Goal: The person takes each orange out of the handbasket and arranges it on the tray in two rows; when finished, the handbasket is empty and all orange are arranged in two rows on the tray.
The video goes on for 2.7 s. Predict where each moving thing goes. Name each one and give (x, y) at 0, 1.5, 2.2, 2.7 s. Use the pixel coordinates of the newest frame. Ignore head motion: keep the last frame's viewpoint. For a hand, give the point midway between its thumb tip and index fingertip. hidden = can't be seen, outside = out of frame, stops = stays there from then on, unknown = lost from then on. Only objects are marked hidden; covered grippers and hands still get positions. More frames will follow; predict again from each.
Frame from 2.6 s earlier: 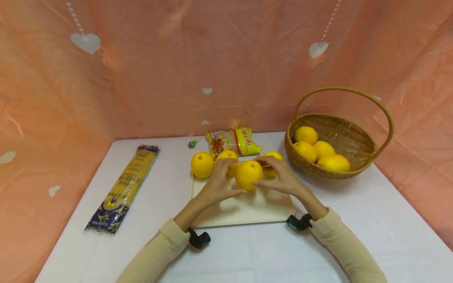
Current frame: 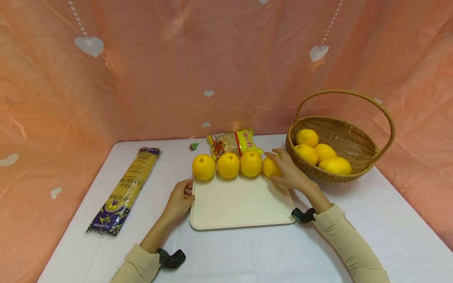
right hand: (265, 165) (282, 146) (307, 121) (311, 116)

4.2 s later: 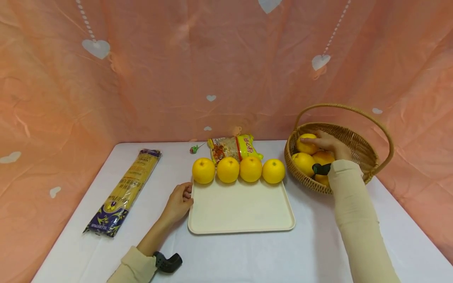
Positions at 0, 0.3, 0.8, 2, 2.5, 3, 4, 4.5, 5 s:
orange: (307, 144) (314, 139) (313, 138) (245, 164) (217, 187) (213, 194) (206, 193) stops
right hand: (305, 135) (310, 133) (309, 137) (240, 161) (212, 189) (207, 198) (203, 193) stops

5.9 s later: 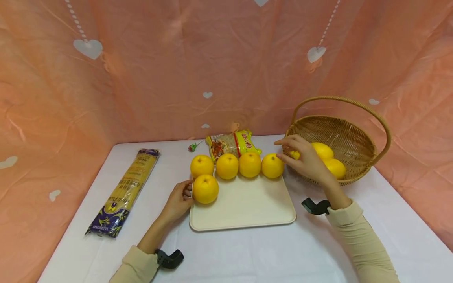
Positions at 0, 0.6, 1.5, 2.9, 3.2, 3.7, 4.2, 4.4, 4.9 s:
orange: (295, 155) (295, 155) (302, 158) (304, 136) (295, 135) (264, 152) (242, 177) (238, 182) (234, 188)
right hand: (274, 152) (301, 140) (298, 154) (304, 132) (295, 131) (265, 149) (242, 176) (238, 181) (233, 186)

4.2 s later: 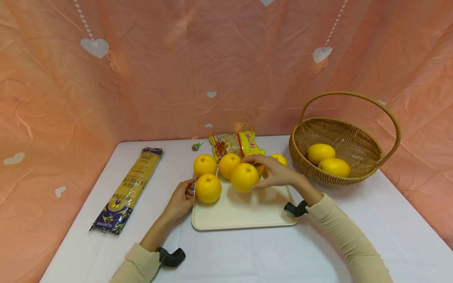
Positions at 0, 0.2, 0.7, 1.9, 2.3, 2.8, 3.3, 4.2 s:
orange: (244, 178) (241, 182) (236, 188) stops
right hand: (244, 176) (240, 181) (235, 186) (234, 186) (234, 186) (235, 186) (233, 187) (241, 176)

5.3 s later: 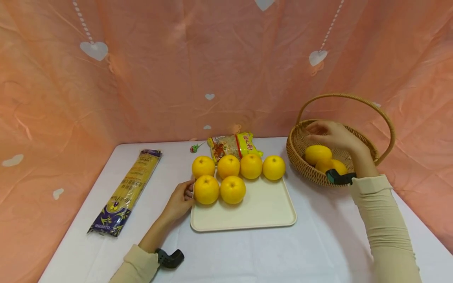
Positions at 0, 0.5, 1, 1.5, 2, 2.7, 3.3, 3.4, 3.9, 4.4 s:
orange: (318, 155) (318, 155) (316, 154) (314, 155) (316, 139) (309, 131) (281, 145) (277, 151) (262, 179) (259, 187)
right hand: (305, 135) (306, 140) (306, 150) (308, 155) (312, 139) (307, 126) (281, 142) (276, 149) (261, 178) (256, 186)

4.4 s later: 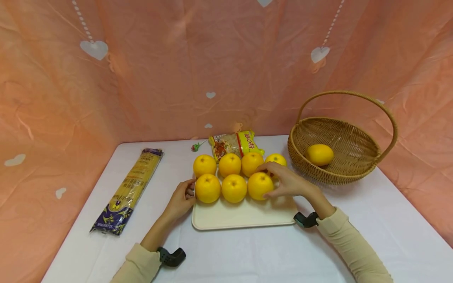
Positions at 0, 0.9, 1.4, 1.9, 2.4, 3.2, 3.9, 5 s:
right hand: (258, 184) (257, 186) (258, 185) (267, 176) (298, 158) (312, 142) (321, 140) (320, 158)

